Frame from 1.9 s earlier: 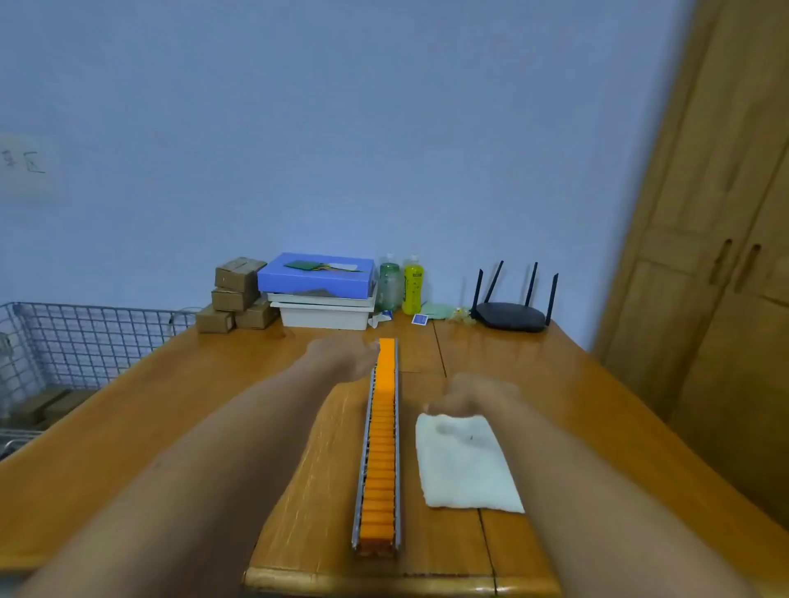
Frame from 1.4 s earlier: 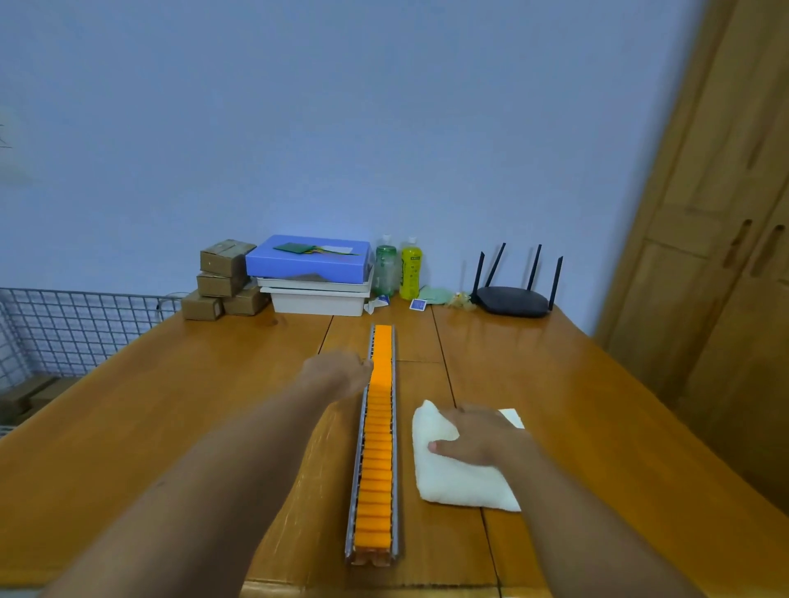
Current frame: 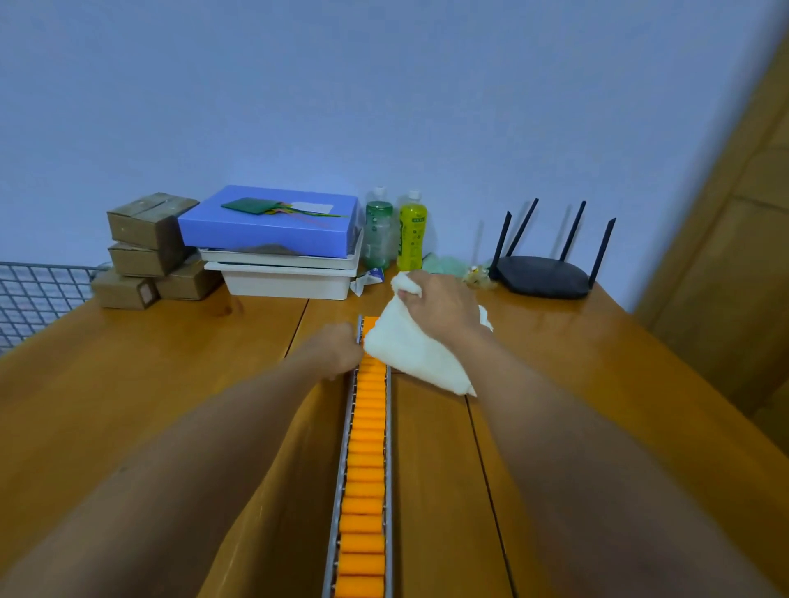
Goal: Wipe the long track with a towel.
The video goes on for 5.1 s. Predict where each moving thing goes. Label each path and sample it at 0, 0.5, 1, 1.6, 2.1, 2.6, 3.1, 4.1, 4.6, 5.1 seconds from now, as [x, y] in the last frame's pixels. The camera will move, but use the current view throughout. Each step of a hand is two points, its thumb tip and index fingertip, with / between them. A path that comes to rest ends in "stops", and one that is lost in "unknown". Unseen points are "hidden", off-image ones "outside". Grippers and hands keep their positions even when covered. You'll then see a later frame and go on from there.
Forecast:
white towel: [425, 339] [409, 327] [417, 337] [437, 348] [412, 361] [439, 373] [419, 389] [426, 424] [440, 447] [478, 465]
left hand: [359, 345]/[355, 347] [353, 343]/[358, 349] [356, 343]/[357, 347] [357, 342]/[359, 340] [345, 366]/[352, 367] [354, 361]/[353, 371] [345, 391]/[342, 410] [337, 418]/[341, 439] [342, 429]/[340, 446] [344, 447]/[342, 456]
right hand: [403, 285]/[407, 273] [359, 305]/[393, 274] [362, 313]/[366, 309] [399, 314]/[405, 322] [359, 324]/[360, 318] [399, 334]/[399, 333] [361, 354]/[364, 351] [369, 372]/[367, 363] [379, 409]/[377, 399] [413, 417]/[407, 408]

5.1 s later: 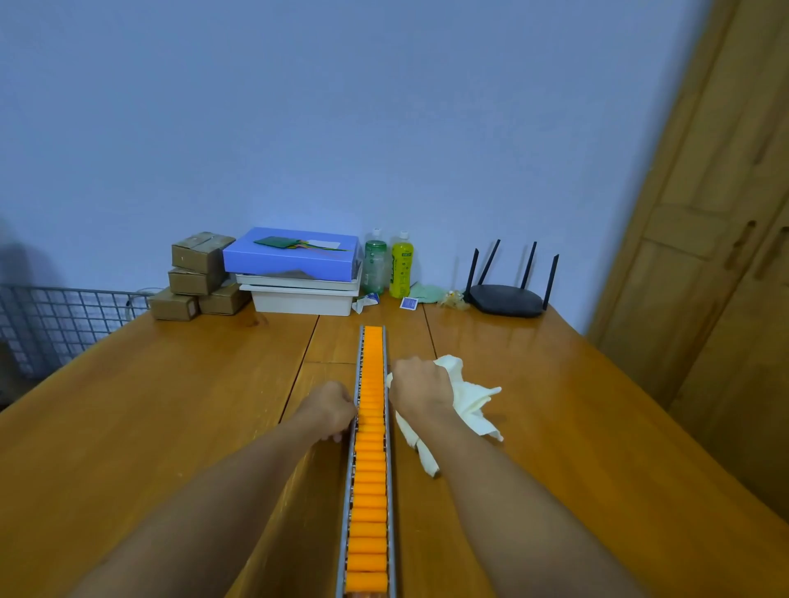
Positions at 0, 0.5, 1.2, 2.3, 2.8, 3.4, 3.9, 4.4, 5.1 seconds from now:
white towel: [446, 407] [425, 431] [464, 460] [470, 512] [442, 555] [495, 573] outside outside outside
left hand: [355, 406]/[353, 413] [349, 435]/[345, 448] [352, 454]/[349, 455] [350, 499]/[343, 507] [338, 535]/[338, 549] [346, 535]/[340, 541] [335, 548]/[335, 558] [348, 545]/[336, 562] [341, 514]/[339, 514]
right hand: [403, 380]/[399, 376] [375, 405]/[370, 396] [412, 423]/[409, 422] [405, 458]/[403, 453] [364, 503]/[365, 494] [422, 500]/[422, 502] [363, 542]/[364, 525] [406, 560]/[403, 541] [442, 513]/[444, 517]

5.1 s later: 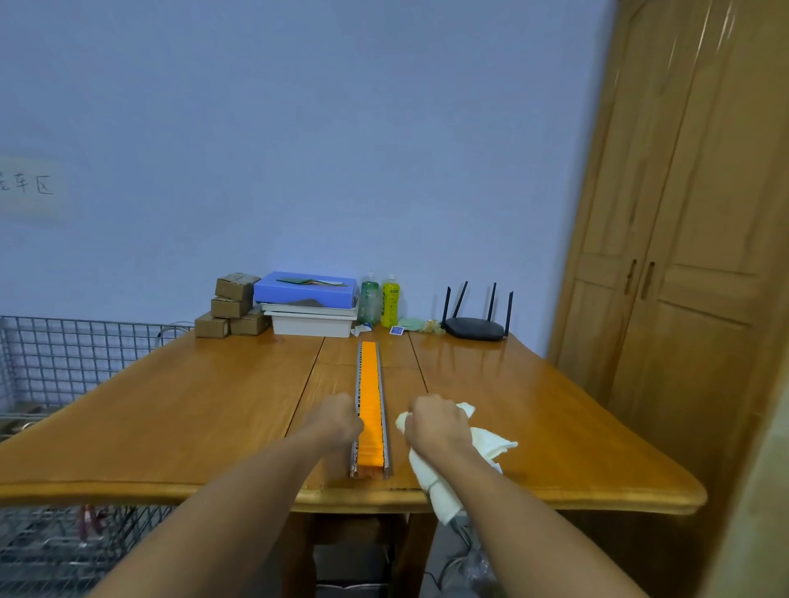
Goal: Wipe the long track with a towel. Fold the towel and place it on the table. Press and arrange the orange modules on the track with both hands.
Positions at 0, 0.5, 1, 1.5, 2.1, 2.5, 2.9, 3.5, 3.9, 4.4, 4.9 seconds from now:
white towel: [459, 454] [454, 425] [432, 412] [440, 390] [471, 383] [475, 401] [442, 421] [444, 423] [434, 422] stops
left hand: [353, 422]/[351, 424] [396, 363]/[398, 390] [418, 354]/[413, 363] [417, 339]/[418, 346] [444, 325]/[441, 336] [441, 351]/[434, 360] [415, 377]/[399, 373] [413, 382]/[401, 379] [381, 365]/[374, 366] [360, 360]/[360, 361] [362, 352]/[362, 347]
right hand: [416, 413]/[418, 419] [419, 366]/[420, 372] [428, 352]/[418, 339] [465, 361]/[443, 385] [494, 356]/[491, 373] [500, 370]/[511, 385] [464, 390]/[473, 389] [470, 382]/[483, 388] [421, 359]/[423, 360] [383, 347]/[388, 348] [371, 345]/[379, 341]

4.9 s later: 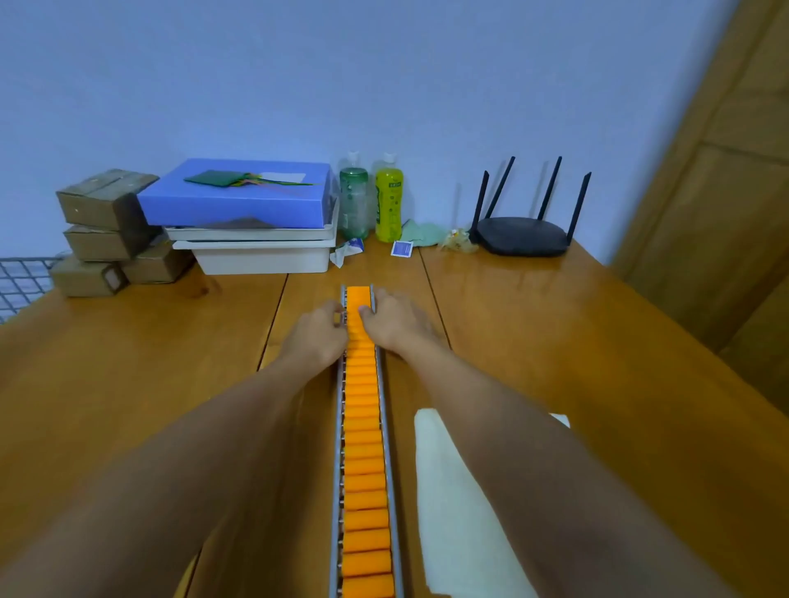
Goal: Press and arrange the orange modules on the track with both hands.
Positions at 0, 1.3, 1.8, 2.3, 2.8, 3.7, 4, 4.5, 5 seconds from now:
left hand: [346, 320]/[346, 306] [337, 323]/[342, 304] [340, 326]/[337, 328] [339, 350]/[337, 347] [338, 377]/[335, 373] [337, 429]/[333, 423] [334, 451]/[332, 442] [331, 492]/[330, 483] [329, 557]/[327, 543]
right hand: [361, 302]/[375, 288] [359, 292]/[369, 305] [359, 308]/[373, 320] [362, 327]/[377, 341] [365, 353]/[378, 366] [365, 415]/[380, 426] [364, 435]/[388, 445] [373, 494]/[386, 486] [380, 577]/[405, 560]

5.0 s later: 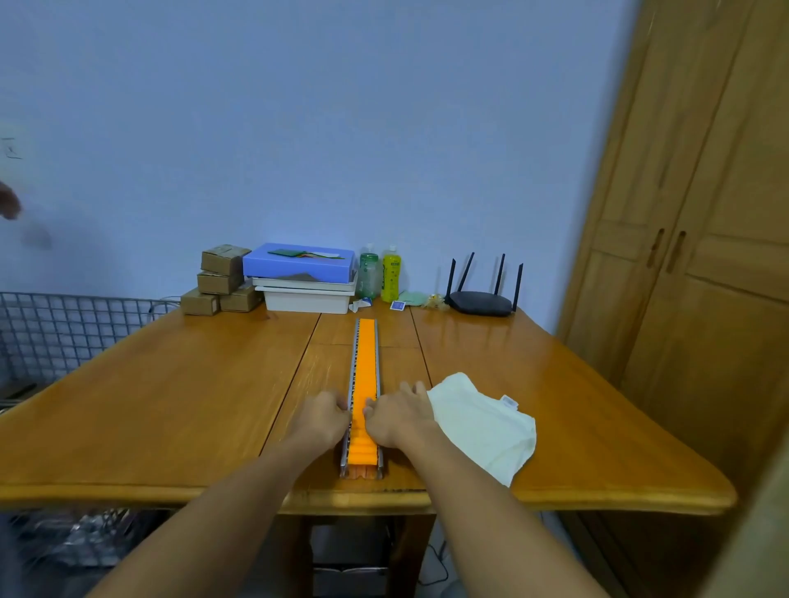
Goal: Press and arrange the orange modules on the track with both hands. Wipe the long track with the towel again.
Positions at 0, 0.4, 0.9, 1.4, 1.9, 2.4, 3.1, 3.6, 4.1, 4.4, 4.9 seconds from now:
white towel: [481, 427] [481, 427] [481, 427] [481, 427] [481, 427] [470, 424] [463, 395] [453, 363] [434, 335] [417, 329] [397, 335]
left hand: [346, 409]/[345, 407] [343, 427]/[345, 423] [341, 448]/[346, 444] [341, 466]/[344, 453] [333, 461]/[337, 448] [338, 421]/[342, 419] [333, 373]/[338, 375] [342, 345]/[346, 349] [352, 328]/[349, 322] [353, 327]/[354, 321] [356, 327]/[358, 326]
right hand: [371, 401]/[383, 413] [371, 419]/[386, 432] [372, 445]/[385, 456] [369, 471]/[380, 457] [385, 457]/[403, 458] [416, 448]/[436, 409] [422, 362]/[436, 361] [429, 317]/[433, 313] [410, 294]/[411, 293] [385, 301]/[384, 294] [353, 308]/[360, 317]

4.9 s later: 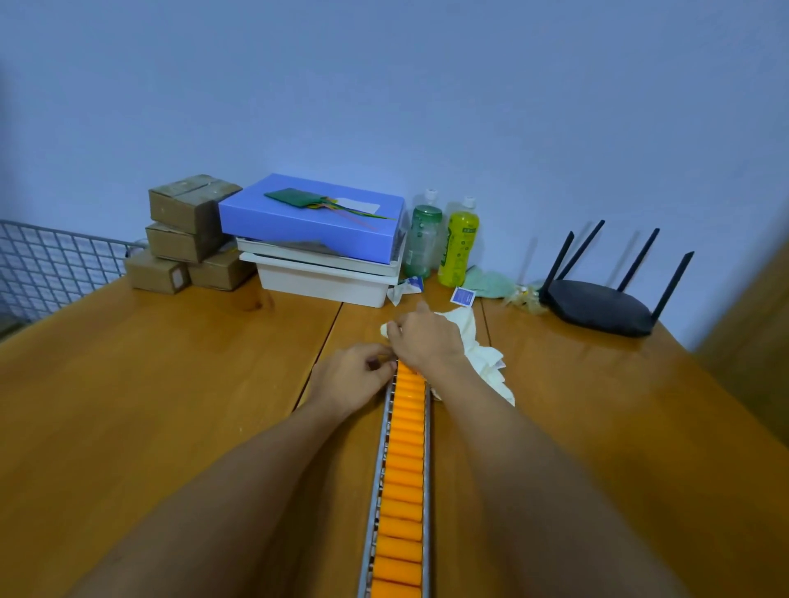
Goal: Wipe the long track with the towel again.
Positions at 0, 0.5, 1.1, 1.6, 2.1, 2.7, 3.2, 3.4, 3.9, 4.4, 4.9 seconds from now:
white towel: [459, 355] [464, 360] [477, 359] [482, 379] [478, 378] [500, 399] [479, 416] [481, 419] [528, 450] [488, 478] [540, 508]
left hand: [393, 358]/[398, 352] [395, 360]/[396, 350] [394, 360]/[396, 348] [395, 362]/[393, 351] [394, 361]/[395, 352] [394, 362]/[394, 352] [382, 383]/[392, 375] [384, 399]/[391, 377] [387, 431]/[393, 405] [377, 451]/[381, 449] [381, 466]/[381, 453]
right hand: [392, 318]/[403, 329] [413, 328]/[415, 328] [423, 325]/[426, 326] [427, 351]/[432, 352] [416, 349]/[423, 347] [436, 367]/[446, 371] [398, 383]/[405, 378] [407, 389]/[412, 388] [448, 417]/[446, 409] [408, 439]/[405, 420] [452, 452]/[450, 441]

